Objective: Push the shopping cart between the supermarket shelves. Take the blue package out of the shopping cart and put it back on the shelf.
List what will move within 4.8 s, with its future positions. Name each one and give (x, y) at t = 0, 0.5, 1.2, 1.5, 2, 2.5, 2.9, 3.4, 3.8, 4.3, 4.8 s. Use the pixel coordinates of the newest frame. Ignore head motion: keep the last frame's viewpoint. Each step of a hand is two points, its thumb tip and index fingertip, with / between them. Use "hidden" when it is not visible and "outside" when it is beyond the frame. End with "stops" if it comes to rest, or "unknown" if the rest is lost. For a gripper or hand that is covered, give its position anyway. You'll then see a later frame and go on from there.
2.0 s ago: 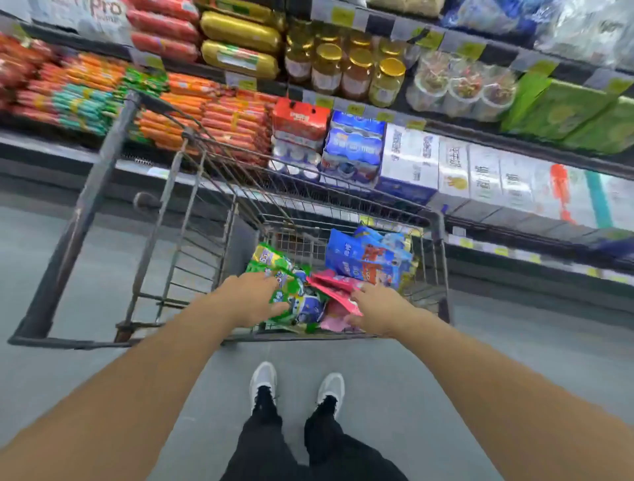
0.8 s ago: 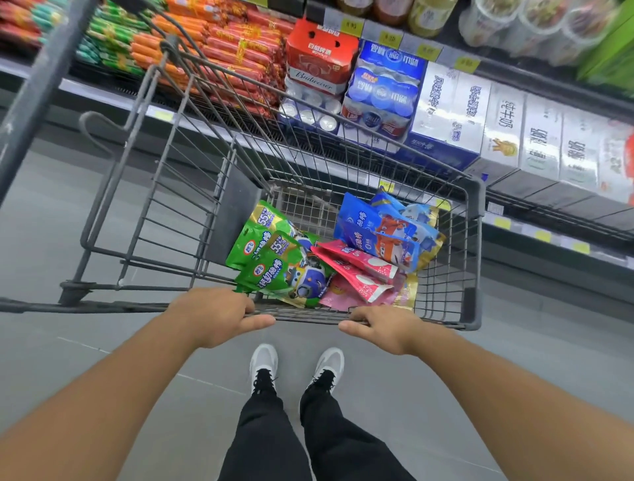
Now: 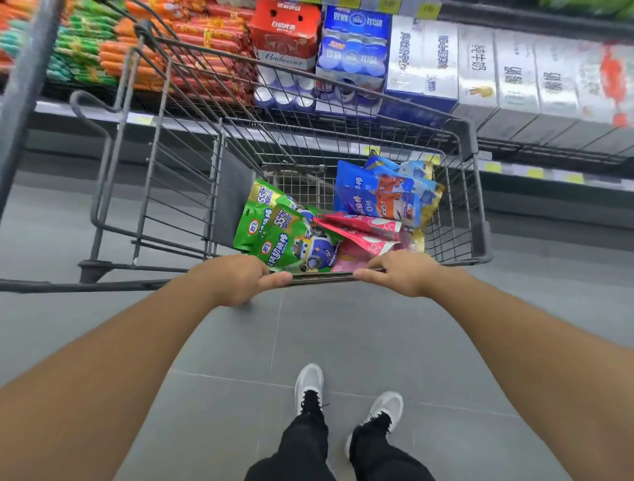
gray wire shopping cart: (292, 188) (360, 203) (486, 204) (516, 199) (574, 214) outside outside outside outside stops
left hand: (290, 277)/(256, 289) (372, 292)/(326, 302) (527, 301)/(477, 316) (572, 297)/(511, 312) outside/(599, 324) outside outside outside outside outside outside
right hand: (356, 272)/(366, 278) (430, 287)/(429, 290) (583, 293)/(571, 301) (625, 293)/(608, 297) outside outside outside outside outside outside outside

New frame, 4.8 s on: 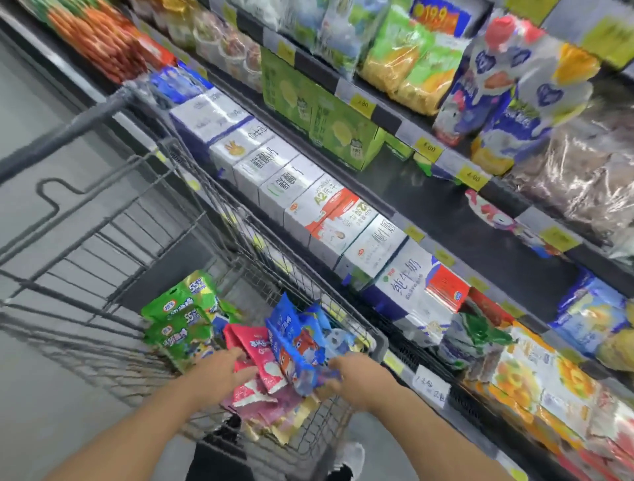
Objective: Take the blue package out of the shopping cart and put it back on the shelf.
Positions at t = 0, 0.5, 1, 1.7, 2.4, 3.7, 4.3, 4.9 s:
blue cheese stick package: (290, 347) (290, 347) (288, 337) (319, 339) (279, 333) (202, 290) (380, 260) (467, 275)
blue cheese stick package: hidden hidden hidden (288, 334) hidden (295, 298) (446, 286) (553, 263)
left hand: (257, 368)/(247, 363) (270, 400)/(258, 389) (269, 378)/(260, 373) (283, 343)/(285, 343) (278, 341)/(271, 331) (197, 298)/(195, 280) (361, 266)/(359, 244) (444, 275)/(440, 252)
right hand: (326, 380)/(335, 373) (318, 372)/(325, 361) (270, 352)/(290, 339) (328, 348)/(328, 336) (294, 328)/(302, 323) (302, 321)/(307, 312) (440, 307)/(445, 294) (540, 280)/(548, 271)

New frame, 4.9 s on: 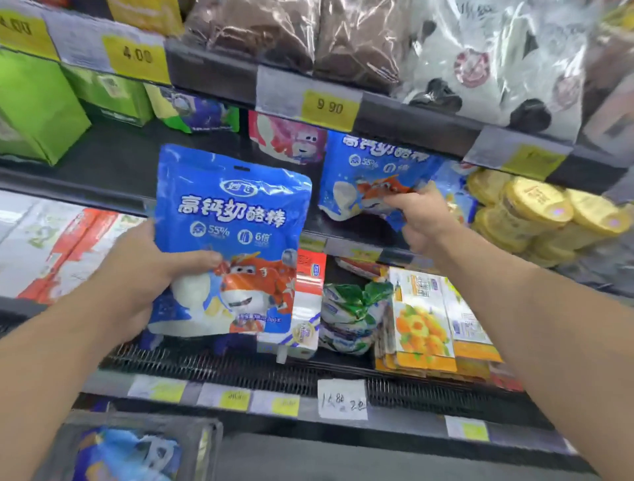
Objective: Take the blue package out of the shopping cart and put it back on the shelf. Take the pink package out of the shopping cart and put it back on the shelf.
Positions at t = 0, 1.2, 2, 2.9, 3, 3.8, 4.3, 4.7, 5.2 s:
blue cheese stick package: (231, 244) (374, 194) (382, 177) (368, 170) stops
left hand: (219, 263)/(214, 228) (361, 205)/(351, 171) (345, 218)/(337, 184) outside outside outside outside outside outside
right hand: (375, 201)/(378, 187) (361, 240)/(383, 212) (379, 214)/(412, 194) outside outside outside outside outside outside

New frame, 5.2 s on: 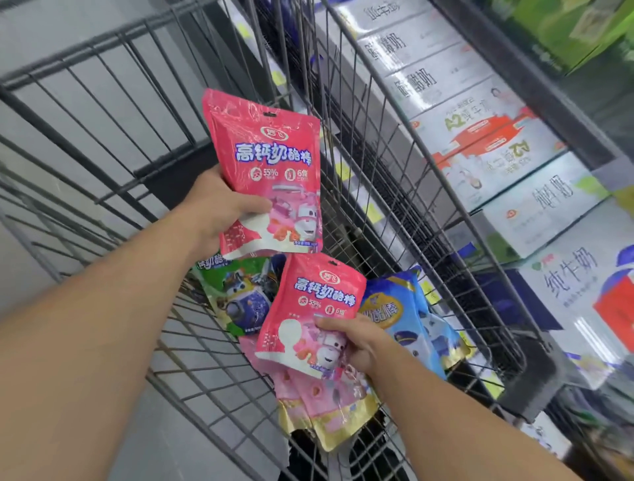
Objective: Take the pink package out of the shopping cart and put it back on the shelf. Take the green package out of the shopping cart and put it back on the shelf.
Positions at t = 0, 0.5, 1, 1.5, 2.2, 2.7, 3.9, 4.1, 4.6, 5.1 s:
pink cheese stick package: (267, 177) (233, 106) outside (622, 133) outside outside outside outside outside outside
pink cheese stick package: (311, 315) (373, 290) outside outside outside outside hidden hidden hidden hidden
left hand: (275, 212)/(264, 179) (238, 154)/(233, 116) (419, 71)/(440, 23) (595, 172)/(603, 138) outside outside outside outside outside/(597, 100) (233, 201)/(209, 199)
right hand: (310, 334)/(315, 325) (379, 317)/(386, 292) (613, 222)/(633, 192) outside outside outside outside outside outside (356, 262)/(367, 238)

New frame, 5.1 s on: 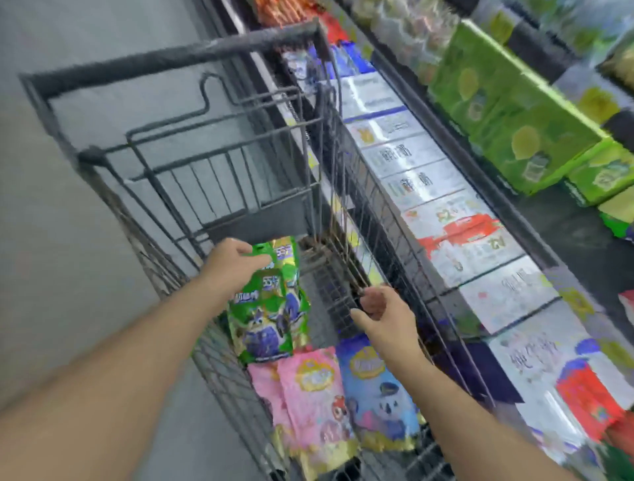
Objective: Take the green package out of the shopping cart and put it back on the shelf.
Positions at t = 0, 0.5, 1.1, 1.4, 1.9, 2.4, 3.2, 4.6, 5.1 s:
green cheese stick package: (260, 315) (260, 315) (301, 302) (359, 315) (360, 323) (360, 317) (580, 263) outside outside
green cheese stick package: (279, 263) (279, 263) (259, 274) (266, 280) (276, 284) (282, 269) (487, 181) (549, 203) (600, 215)
left hand: (273, 259)/(255, 254) (261, 278)/(245, 281) (251, 264)/(239, 269) (270, 291)/(230, 291) (286, 292)/(263, 301) (278, 285)/(261, 273) (464, 209)/(462, 193) (532, 227)/(531, 206) (584, 239)/(579, 216)
right hand: (351, 314)/(362, 297) (280, 332)/(293, 315) (295, 333)/(305, 327) (351, 344)/(360, 339) (352, 349)/(363, 346) (352, 345)/(363, 338) (539, 287)/(548, 283) (616, 250)/outside (568, 246)/(588, 237)

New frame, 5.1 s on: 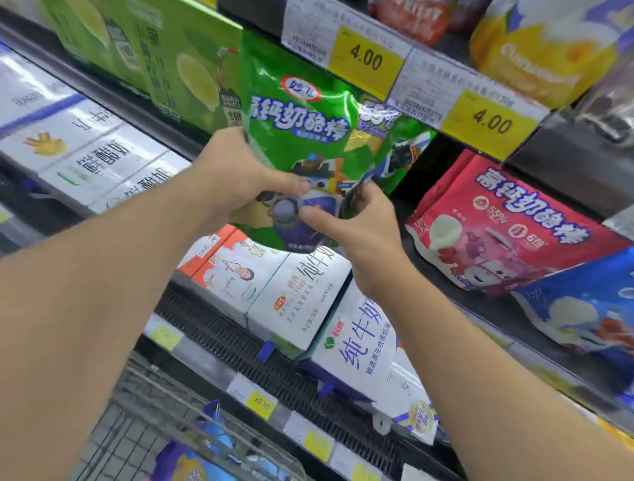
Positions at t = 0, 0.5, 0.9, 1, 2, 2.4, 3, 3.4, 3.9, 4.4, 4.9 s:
blue cheese stick package: (586, 303) (586, 303) (586, 303) (586, 303) (586, 303) (631, 306) (608, 302) stops
green cheese stick package: (307, 154) (359, 138) (360, 139) (354, 151) (354, 151) (354, 151) (354, 151) (354, 151) (354, 151) (356, 144) (355, 152)
left hand: (312, 195)/(301, 162) (347, 190)/(312, 137) (336, 191)/(294, 142) (341, 200)/(308, 166) (491, 301)/(473, 270) (582, 317)/(552, 276) (506, 298)/(491, 278) (455, 245)/(425, 206) (381, 224)/(362, 210) (328, 178)/(299, 143) (297, 196)/(279, 178)
right hand: (307, 210)/(328, 184) (344, 191)/(373, 164) (360, 214)/(394, 187) (397, 247)/(427, 227) (573, 321)/(618, 337) (585, 322)/(632, 329) (589, 336)/(633, 350) (463, 264)/(531, 255) (420, 254)/(452, 241) (356, 193)/(376, 187) (361, 225)/(387, 212)

